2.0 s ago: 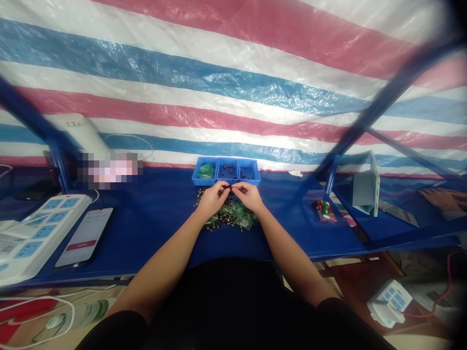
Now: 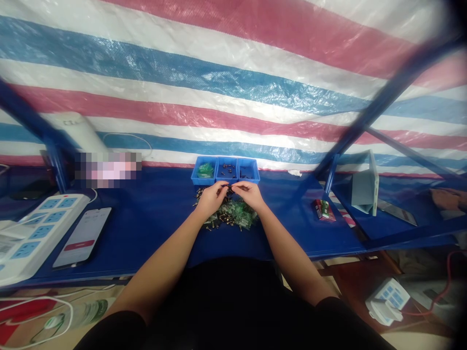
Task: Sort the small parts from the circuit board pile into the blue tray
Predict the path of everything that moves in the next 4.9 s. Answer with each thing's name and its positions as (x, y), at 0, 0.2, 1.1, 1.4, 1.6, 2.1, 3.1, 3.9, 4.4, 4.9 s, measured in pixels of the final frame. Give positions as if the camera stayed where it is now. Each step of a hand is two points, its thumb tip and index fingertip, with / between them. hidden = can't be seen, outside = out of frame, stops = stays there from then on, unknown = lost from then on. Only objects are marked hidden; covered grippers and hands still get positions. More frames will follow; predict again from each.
small black electronic component: (230, 186) (231, 186) (239, 180) (249, 175) (249, 176) hidden hidden hidden hidden hidden
right hand: (234, 188)/(232, 187) (234, 188)/(232, 187) (239, 182)/(238, 180) (251, 177)/(250, 174) (250, 180)/(250, 175) (254, 177)/(253, 171) (253, 183)/(251, 184) (237, 188)/(236, 186) stops

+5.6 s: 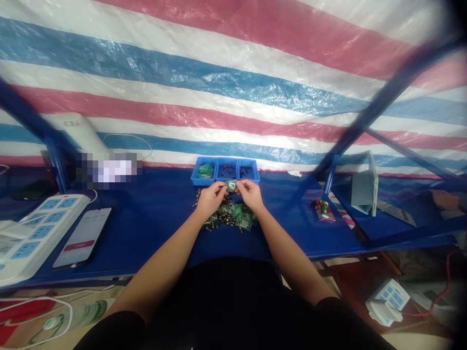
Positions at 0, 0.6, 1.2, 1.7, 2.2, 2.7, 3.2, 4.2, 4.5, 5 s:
left hand: (227, 188)/(227, 187) (226, 188)/(226, 185) (225, 187)/(224, 185) (225, 186)/(226, 185) (225, 187)/(224, 183) (225, 188)/(222, 177) (229, 190)/(228, 184) stops
right hand: (238, 182)/(236, 186) (236, 185)/(239, 182) (236, 185)/(236, 181) (239, 184)/(236, 182) (238, 185)/(236, 183) (237, 186)/(238, 184) (240, 183)/(240, 177) (237, 184)/(236, 184) (237, 183)/(235, 184) (237, 185)/(239, 183)

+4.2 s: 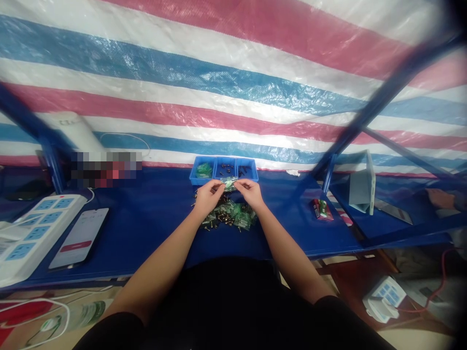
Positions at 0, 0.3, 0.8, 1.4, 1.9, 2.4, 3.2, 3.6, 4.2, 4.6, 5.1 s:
small green circuit board: (228, 184) (227, 183) (229, 185) (229, 185) (229, 185) (229, 184) (230, 186) (229, 187) (204, 177) hidden hidden
left hand: (225, 187)/(224, 186) (222, 186)/(222, 183) (224, 188)/(224, 184) (224, 188)/(223, 185) (224, 189)/(224, 187) (225, 189)/(225, 185) (227, 190)/(224, 181) (228, 192)/(227, 193) (209, 180)/(208, 175) (219, 186)/(221, 185) (225, 191)/(227, 189)
right hand: (236, 184)/(235, 184) (236, 183)/(234, 184) (236, 185)/(238, 183) (235, 185)/(235, 185) (236, 185)/(236, 184) (236, 186)/(239, 185) (236, 185)/(237, 180) (235, 186)/(236, 176) (236, 184)/(235, 182) (228, 199)/(227, 196) (231, 193)/(229, 193)

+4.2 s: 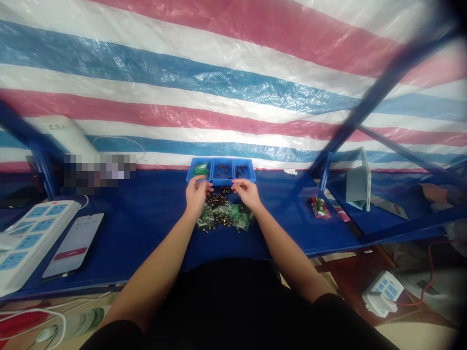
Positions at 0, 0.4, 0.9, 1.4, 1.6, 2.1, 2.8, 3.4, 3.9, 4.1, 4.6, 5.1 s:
left hand: (206, 181)/(205, 177) (216, 188)/(219, 186) (222, 192)/(225, 190) (228, 194)/(228, 190) (228, 193)/(229, 190) (226, 192)/(227, 191) stops
right hand: (234, 185)/(232, 183) (226, 200)/(225, 197) (229, 193)/(227, 194) (228, 190)/(228, 190) (229, 190)/(231, 190) (228, 191)/(228, 188) stops

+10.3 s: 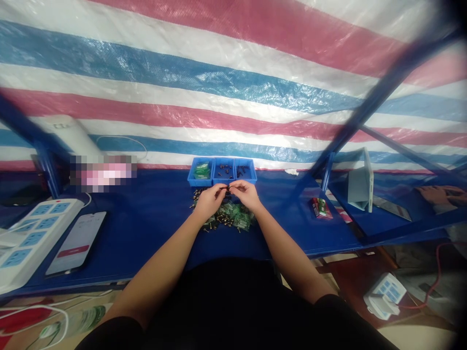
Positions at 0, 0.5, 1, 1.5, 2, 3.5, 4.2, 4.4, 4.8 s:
left hand: (225, 191)/(227, 187) (226, 192)/(228, 190) (225, 192)/(228, 190) (224, 190)/(224, 194) (227, 205)/(219, 211) (225, 191)/(226, 189) stops

